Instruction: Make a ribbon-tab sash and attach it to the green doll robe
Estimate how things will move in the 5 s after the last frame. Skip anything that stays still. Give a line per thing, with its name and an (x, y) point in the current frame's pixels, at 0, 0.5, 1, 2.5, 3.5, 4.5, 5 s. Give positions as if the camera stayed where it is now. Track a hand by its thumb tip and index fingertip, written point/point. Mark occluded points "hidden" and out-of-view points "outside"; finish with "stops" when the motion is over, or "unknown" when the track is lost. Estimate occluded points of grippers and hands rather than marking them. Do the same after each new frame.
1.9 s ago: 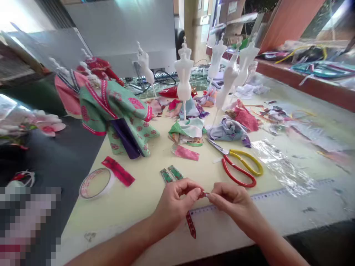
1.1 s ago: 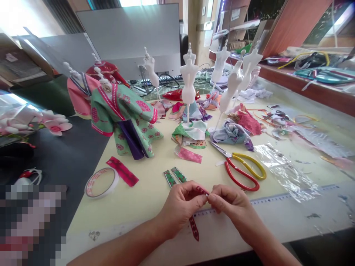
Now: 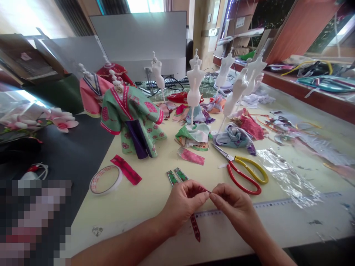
narrow red patterned ribbon strip: (204, 190) (207, 192) (207, 192) (213, 199) (213, 201) (212, 200) (208, 195)
left hand: (212, 193)/(208, 194) (206, 187)/(208, 197) (207, 186)/(210, 195) (205, 197)/(210, 199) stops
right hand: (210, 194)/(213, 204) (211, 192)/(214, 203) (210, 194)/(210, 200) (212, 189)/(214, 205) (212, 190)/(214, 202) (214, 190)/(214, 205) (210, 203)/(208, 201)

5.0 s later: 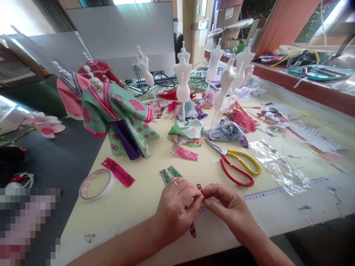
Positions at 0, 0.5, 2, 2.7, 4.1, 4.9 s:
left hand: (198, 194)/(201, 198) (199, 193)/(201, 199) (196, 185)/(193, 186) (193, 184)/(197, 179) (199, 194)/(207, 190) (193, 180)/(208, 172)
right hand: (203, 199)/(201, 197) (204, 196)/(202, 197) (204, 196)/(203, 193) (209, 192)/(208, 187) (242, 230)/(226, 221) (326, 231)/(315, 216)

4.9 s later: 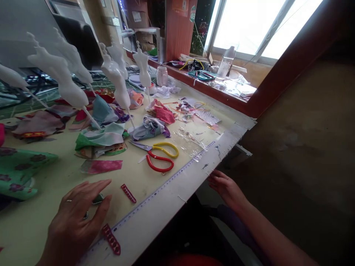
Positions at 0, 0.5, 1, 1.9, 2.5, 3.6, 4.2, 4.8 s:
left hand: (107, 195)/(110, 180) (109, 196)/(114, 183) (111, 197)/(115, 185) (110, 198)/(116, 187) (109, 199)/(115, 187) (109, 200)/(116, 189) stops
right hand: (214, 176)/(210, 170) (209, 186)/(204, 178) (212, 185)/(207, 177) (207, 183)/(207, 179) (207, 184)/(208, 181) (206, 180)/(208, 178) stops

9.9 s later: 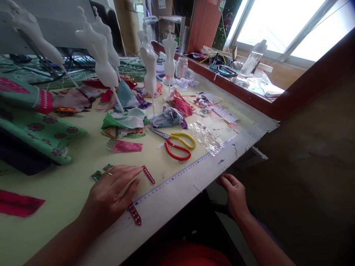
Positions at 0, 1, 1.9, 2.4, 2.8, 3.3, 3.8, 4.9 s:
short pearl bead strand: hidden hidden (134, 179) (140, 189) (147, 191) stops
left hand: (135, 179)/(144, 171) (133, 179)/(142, 170) (131, 186)/(138, 190) (136, 193)/(136, 199) (141, 198)/(146, 202) (143, 196)/(149, 188) (143, 194)/(148, 179) (147, 194)/(152, 188)
right hand: (220, 175)/(218, 175) (233, 167)/(231, 169) (143, 175)/(128, 178) (151, 189)/(144, 187) (146, 188)/(149, 196) (147, 187)/(153, 198) (148, 187)/(152, 199) (151, 190)/(151, 199)

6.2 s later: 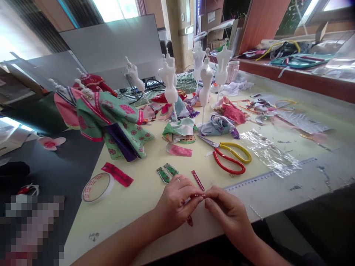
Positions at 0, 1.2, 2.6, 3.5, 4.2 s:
red pointed ribbon tab: (190, 219) (190, 213) (199, 214) stops
left hand: (202, 195)/(204, 196) (183, 210)/(185, 211) (198, 212)/(200, 214) stops
right hand: (207, 198)/(203, 202) (207, 222)/(201, 223) (213, 224)/(204, 221) (213, 224)/(204, 220) (211, 223)/(202, 218)

